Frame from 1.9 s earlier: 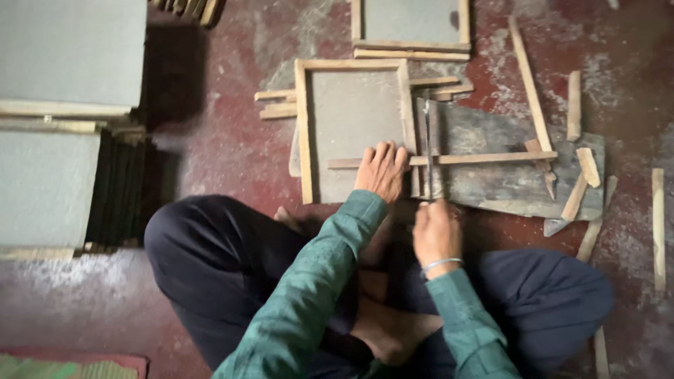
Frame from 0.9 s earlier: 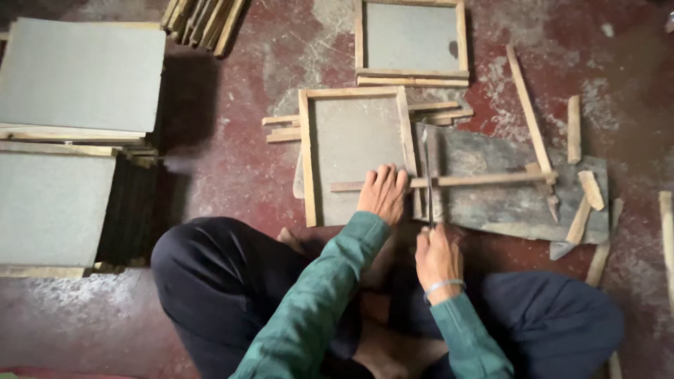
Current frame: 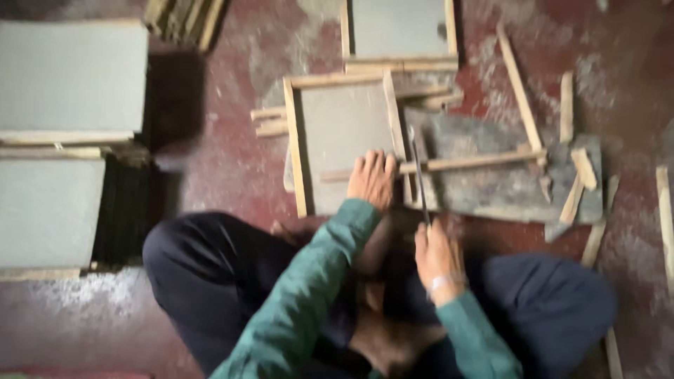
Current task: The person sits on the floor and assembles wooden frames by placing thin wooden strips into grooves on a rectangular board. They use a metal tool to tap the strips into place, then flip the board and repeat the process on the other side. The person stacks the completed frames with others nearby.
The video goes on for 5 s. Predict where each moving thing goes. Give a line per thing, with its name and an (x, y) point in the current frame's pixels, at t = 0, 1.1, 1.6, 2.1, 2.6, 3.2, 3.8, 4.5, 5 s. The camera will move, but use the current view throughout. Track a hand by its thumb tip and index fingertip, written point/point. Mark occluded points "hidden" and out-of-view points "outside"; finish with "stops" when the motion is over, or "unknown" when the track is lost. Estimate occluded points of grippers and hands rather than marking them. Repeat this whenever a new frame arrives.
hand saw with yellow wooden handle: (423, 202) (420, 178) (421, 224) (420, 177) (415, 188) (415, 213) (420, 226) (420, 199) (418, 222)
thin wooden strip: (434, 165) (437, 173) (434, 184) (435, 165) (433, 178) (436, 190) (433, 186) (434, 183) (432, 189)
left hand: (389, 177)/(387, 164) (388, 188)/(389, 172) (391, 180)/(390, 165) (393, 183)/(391, 166) (388, 188)/(388, 169) (390, 194)/(390, 176) (390, 183)/(391, 164) (393, 188)/(391, 169) (388, 192)/(389, 175)
right hand: (418, 213)/(427, 213) (414, 213)/(419, 217) (413, 219)/(426, 211) (414, 201)/(419, 205) (408, 220)/(415, 219) (406, 238)/(411, 237) (413, 227)/(422, 219) (414, 218)/(418, 217) (410, 246)/(429, 228)

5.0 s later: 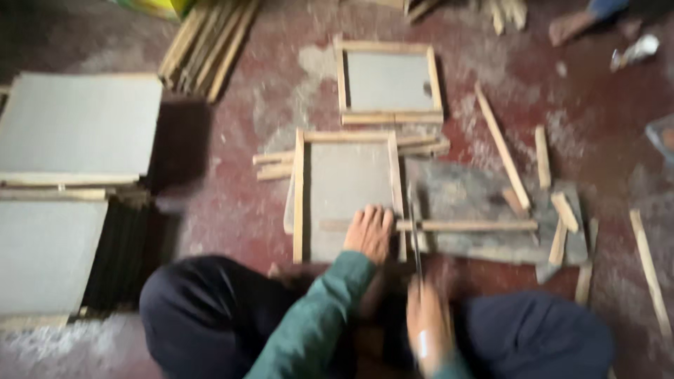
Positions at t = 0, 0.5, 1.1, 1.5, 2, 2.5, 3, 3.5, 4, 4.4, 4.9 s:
hand saw with yellow wooden handle: (418, 258) (419, 214) (417, 213) (418, 221) (419, 236) (421, 257) (418, 214) (422, 267) (416, 224) (423, 281) (418, 219)
thin wooden strip: (430, 225) (436, 218) (434, 219) (432, 212) (435, 224) (434, 217) (434, 215) (432, 222) (430, 214) (432, 227) (433, 210)
right hand: (412, 282)/(429, 263) (418, 247)/(435, 241) (413, 248)/(418, 253) (412, 256)/(418, 256) (416, 259)/(424, 257) (417, 283)/(419, 280) (415, 247)/(419, 250) (415, 276)/(418, 269) (411, 265)/(416, 262) (416, 280)/(420, 280) (414, 261)/(419, 260)

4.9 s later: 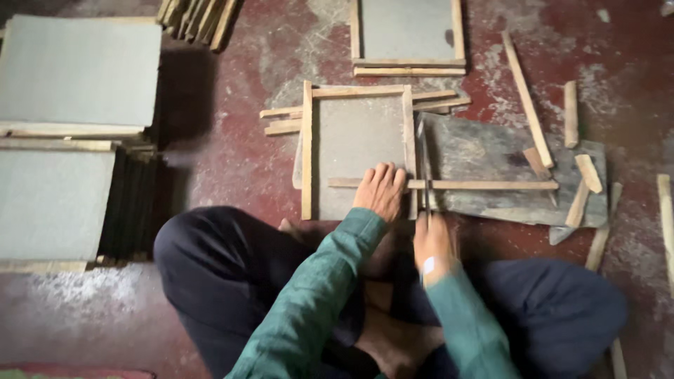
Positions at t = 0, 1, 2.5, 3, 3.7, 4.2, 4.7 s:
hand saw with yellow wooden handle: (427, 193) (420, 242) (425, 191) (421, 208) (424, 194) (421, 215) (424, 212)
thin wooden strip: (442, 184) (433, 199) (439, 182) (436, 190) (439, 183) (440, 190) (370, 181)
right hand: (421, 235)/(426, 234) (418, 249)/(427, 237) (419, 220)/(425, 224) (417, 235)/(430, 222) (417, 234)/(421, 234) (412, 238)/(417, 241) (416, 253)/(421, 247)

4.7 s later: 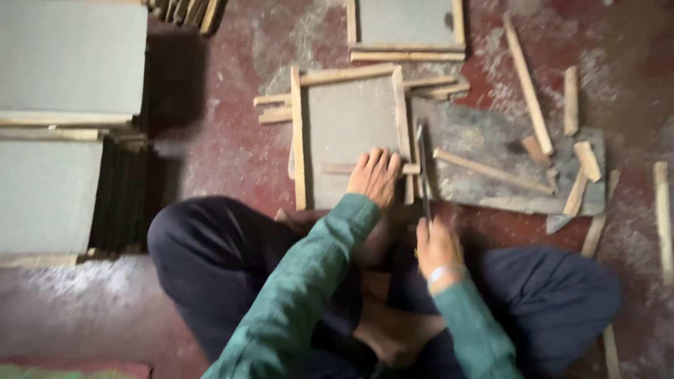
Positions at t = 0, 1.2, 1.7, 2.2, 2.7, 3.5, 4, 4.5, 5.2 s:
hand saw with yellow wooden handle: (425, 200) (486, 165) (476, 159) stops
thin wooden strip: (371, 168) (347, 204) (360, 203) (360, 204) (358, 201) (359, 205) (365, 212) stops
grey board with wooden frame: (351, 138) (363, 145) (367, 143) (365, 147) (366, 145) (365, 146) (377, 151) (370, 147) (369, 135)
left hand: (391, 182)/(391, 165) (375, 206)/(386, 190) (376, 207)/(389, 191) (317, 238)/(310, 210) (315, 215)/(313, 203) (314, 215)/(314, 207) (315, 219)/(317, 187) (323, 97)/(319, 78) (319, 78)/(305, 44)
right hand: (418, 242)/(422, 235) (485, 168)/(505, 149) (407, 206)/(402, 187) (401, 201)/(401, 187) (401, 206)/(403, 188) (405, 212)/(405, 197) (421, 183)/(427, 157) (410, 92)/(410, 73) (406, 95)/(422, 69)

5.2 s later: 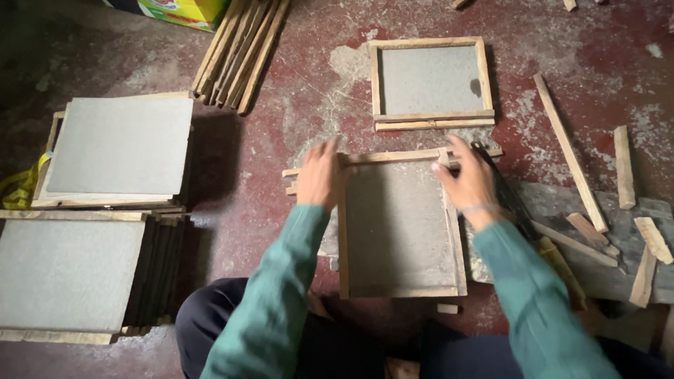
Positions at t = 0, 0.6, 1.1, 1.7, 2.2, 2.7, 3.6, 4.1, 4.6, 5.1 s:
thin wooden strip: (402, 292) (391, 320) (358, 231) (378, 85) (413, 99) stops
grey board with wooden frame: (400, 224) (398, 247) (404, 179) (437, 84) (443, 87) stops
grey board with two wooden edges: (62, 275) (62, 275) (62, 275) (62, 275) (62, 275) (4, 334) (191, 210) (428, 232) (422, 219) (430, 213)
wooden strip offcut: (553, 235) (553, 235) (553, 235) (553, 235) (553, 235) (553, 235) (553, 235) (553, 235) (553, 235) (616, 260)
left hand: (349, 165)/(335, 136) (341, 240)/(332, 224) (277, 254)/(260, 220) (240, 263)/(221, 252) (158, 299)/(151, 276) (74, 334)/(59, 315) (204, 327)/(235, 311) (379, 313)/(396, 309) (358, 288)/(379, 273) (372, 262)/(368, 237)
right hand: (439, 176)/(454, 149) (453, 264)/(459, 249) (445, 217)/(449, 205) (429, 111)/(432, 112) (424, 173)/(412, 173) (366, 257)/(357, 252) (486, 354)/(477, 330) outside/(490, 349) (633, 307)/(638, 290) outside/(665, 282)

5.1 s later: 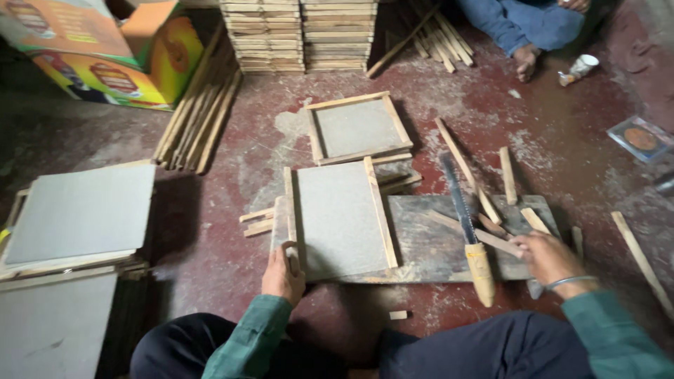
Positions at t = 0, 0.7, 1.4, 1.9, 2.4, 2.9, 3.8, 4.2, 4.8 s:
grey board with two wooden edges: (339, 219) (351, 219) (351, 229) (346, 222) stops
wooden strip offcut: (481, 235) (554, 220) (484, 251) (439, 293) (400, 305) (366, 303) (351, 274) stops
left hand: (298, 264)/(292, 244) (317, 272)/(308, 242) (312, 275)/(299, 249) (367, 313)/(366, 305) (338, 312)/(336, 305) (318, 304)/(317, 297) (302, 292)/(295, 269) stops
right hand: (521, 253)/(511, 243) (544, 264)/(527, 251) (473, 280)/(469, 263) (402, 310)/(403, 298) (410, 342)/(406, 324) (429, 308)/(420, 294) (397, 274)/(394, 264) stops

